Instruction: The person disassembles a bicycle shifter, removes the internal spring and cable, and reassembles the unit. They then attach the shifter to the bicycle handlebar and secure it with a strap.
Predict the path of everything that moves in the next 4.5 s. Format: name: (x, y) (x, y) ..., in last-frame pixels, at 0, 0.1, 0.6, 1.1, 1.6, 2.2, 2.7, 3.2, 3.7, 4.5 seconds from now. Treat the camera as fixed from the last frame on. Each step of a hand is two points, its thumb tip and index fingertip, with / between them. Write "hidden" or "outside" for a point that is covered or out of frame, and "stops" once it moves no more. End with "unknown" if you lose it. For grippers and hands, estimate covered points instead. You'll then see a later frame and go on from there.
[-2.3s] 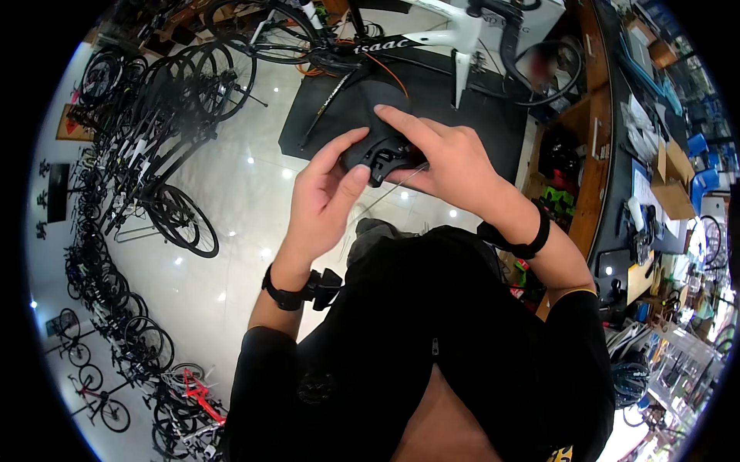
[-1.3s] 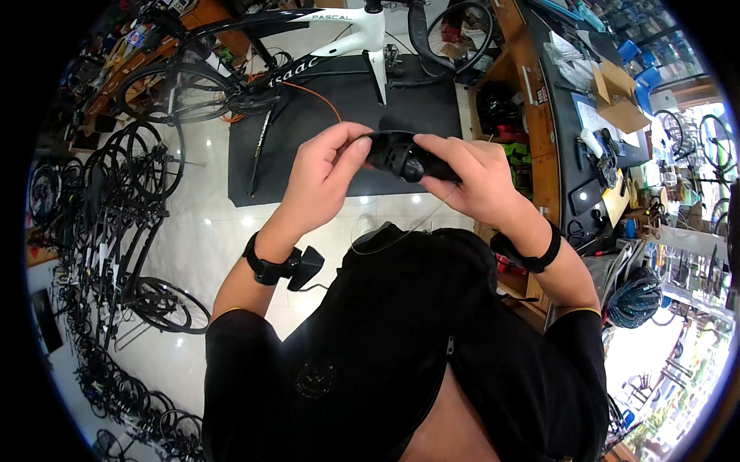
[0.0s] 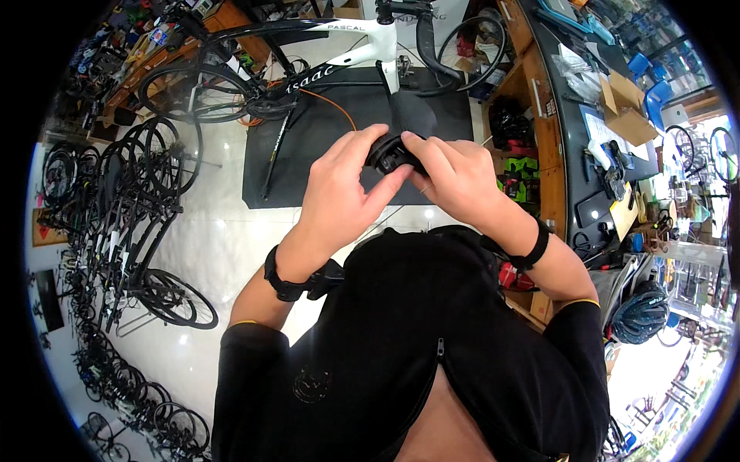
black bicycle shifter lever: (397, 149) (398, 140) (344, 160) (455, 157) (508, 130) (520, 119) (528, 151) (532, 141) (556, 129) (568, 115)
thin steel cable: (387, 217) (405, 208) (467, 175) (536, 181) (571, 186) hidden hidden (533, 109) hidden hidden
left hand: (404, 170)/(386, 129) (402, 165)/(387, 125) (337, 171)/(327, 134) (434, 167)/(448, 134) (498, 136)/(507, 112) (511, 127)/(531, 110) (522, 159)/(535, 144) (525, 147)/(535, 129) (548, 137)/(564, 123) (554, 117)/(569, 105)
right hand: (413, 168)/(407, 136) (410, 166)/(406, 139) (483, 149)/(502, 132) (577, 199)/(589, 224) (577, 197)/(593, 217) (571, 208)/(570, 208) (564, 133)/(563, 133) (572, 186)/(581, 173) (578, 204)/(594, 225) (580, 191)/(596, 207)

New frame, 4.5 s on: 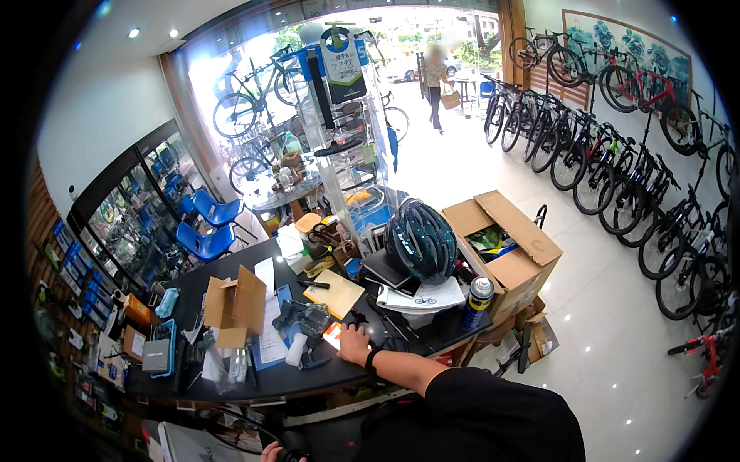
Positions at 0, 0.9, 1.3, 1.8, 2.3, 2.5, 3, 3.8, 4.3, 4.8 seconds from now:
black bicycle shifter lever: (293, 448) outside outside (268, 451) (304, 451) (322, 453) outside outside outside outside
left hand: (303, 461)/(284, 450) outside outside (280, 460)/(252, 446) (311, 457)/(279, 441) outside/(296, 456) outside outside outside outside
right hand: (339, 353)/(346, 329) (345, 348)/(357, 324) (346, 345)/(356, 319) (281, 438)/(256, 437) (251, 441)/(261, 446) (250, 411)/(262, 420) outside outside outside outside

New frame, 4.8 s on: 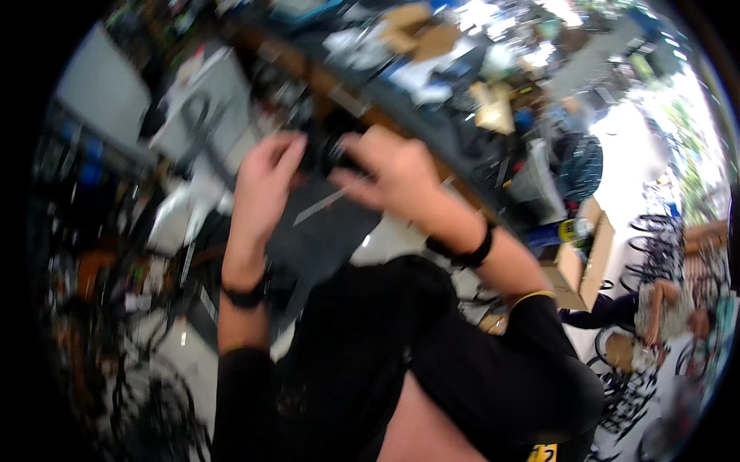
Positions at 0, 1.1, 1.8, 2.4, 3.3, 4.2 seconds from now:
black bicycle shifter lever: (327, 150) (264, 217) (234, 423) outside outside hidden
thin steel cable: (320, 206) hidden (373, 354) outside (289, 392) hidden
left hand: (300, 143)/(308, 143) (316, 251)/(244, 198) (329, 365)/(227, 417) outside (283, 461)/outside unknown
right hand: (339, 178)/(344, 145) (276, 239)/(267, 203) (256, 428)/(228, 406) outside (248, 436)/(252, 427) unknown

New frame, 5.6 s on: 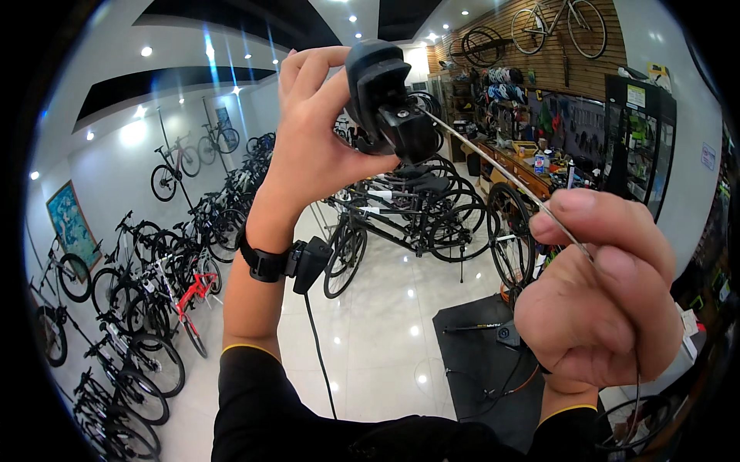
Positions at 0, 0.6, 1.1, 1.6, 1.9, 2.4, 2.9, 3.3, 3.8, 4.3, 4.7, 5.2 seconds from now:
black bicycle shifter lever: (388, 102) (401, 102) (404, 102) (401, 101) (394, 99) (409, 107) (408, 108) (407, 105) (412, 109) (406, 108) (408, 107) (414, 119)
thin steel cable: (560, 226) (540, 190) (560, 188) (561, 205) (523, 193) (530, 192) (542, 196) (542, 220) (527, 208) (550, 236) (560, 229) (553, 217)
left hand: (400, 140)/(388, 77) (396, 137)/(401, 76) (405, 136)/(405, 74) (418, 133)/(403, 72) (429, 136)/(398, 70) (428, 139)/(405, 71) (431, 138)/(406, 69) (431, 137)/(410, 70) (437, 143)/(410, 73) (427, 136)/(410, 76) (427, 134)/(410, 76) (429, 141)/(410, 79)
right hand: (626, 308)/(626, 232) (569, 236)/(569, 174) (587, 236)/(586, 163) (580, 241)/(587, 190) (528, 238)/(549, 185) (533, 221)/(561, 181) (555, 221)/(571, 185) (540, 254)/(583, 214) (508, 271)/(551, 207) (530, 316)/(584, 251) (551, 262)/(598, 234) (552, 272)/(600, 226)

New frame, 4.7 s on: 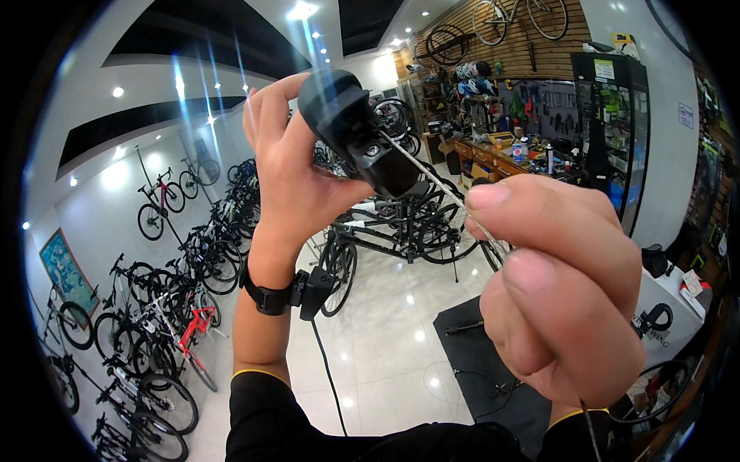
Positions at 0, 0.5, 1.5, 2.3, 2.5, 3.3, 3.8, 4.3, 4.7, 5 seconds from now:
black bicycle shifter lever: (353, 129) (360, 140) (359, 144) (378, 161) (380, 160) (382, 150) (335, 155) (292, 198) (278, 224) (283, 234)
thin steel cable: (493, 241) (475, 233) (503, 253) (541, 300) (527, 278) (531, 280) (628, 186) (490, 264) (412, 328) (413, 339)
left hand: (377, 152)/(348, 99) (380, 158)/(349, 101) (388, 152)/(352, 106) (440, 140)/(376, 103) (434, 139)/(372, 104) (436, 138)/(384, 106) (418, 176)/(368, 116) (226, 259)/(278, 159) (225, 290)/(257, 178) (234, 301)/(260, 190)
right hand: (495, 273)/(527, 246) (488, 288)/(527, 237) (504, 302)/(557, 245) (470, 362)/(577, 292) (463, 358)/(573, 288) (446, 356)/(565, 276) (690, 291)/(661, 217) (574, 351)/(557, 263) (458, 422)/(477, 318) (452, 435)/(479, 339)

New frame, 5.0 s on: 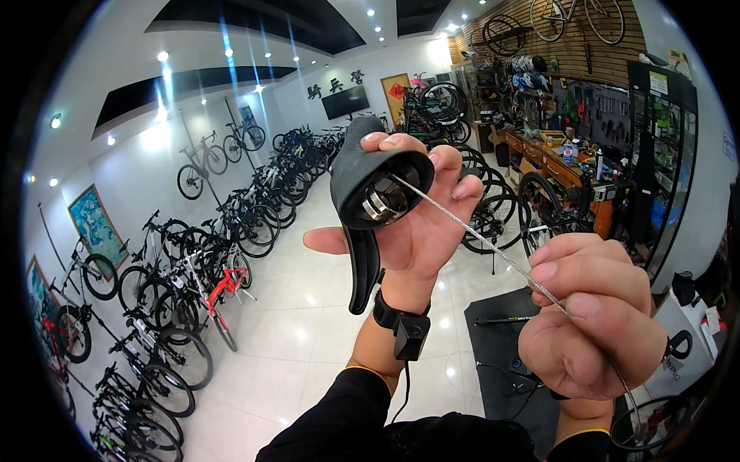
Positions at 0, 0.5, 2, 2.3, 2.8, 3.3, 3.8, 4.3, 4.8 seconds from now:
black bicycle shifter lever: (375, 189) (384, 193) (397, 194) (401, 194) (402, 193) (404, 195) (415, 192) (507, 213) (551, 267)
thin steel cable: (536, 285) (541, 289) (509, 253) (516, 252) (515, 254) (515, 255) (549, 259) hidden hidden
left hand: (303, 253)/(362, 142) (309, 259)/(366, 149) (332, 249)/(386, 156) (338, 246)/(392, 155) (332, 250)/(389, 156) (333, 249)/(388, 154) (345, 252)/(410, 154) (543, 293)/(553, 193) (557, 287)/(566, 231)
right hand: (559, 379)/(589, 288) (558, 392)/(588, 295) (473, 328)/(540, 253) (481, 325)/(536, 250) (482, 328)/(535, 253) (482, 332)/(538, 254) (510, 284)/(546, 222) (577, 191)/(556, 194) (577, 210)/(554, 209)

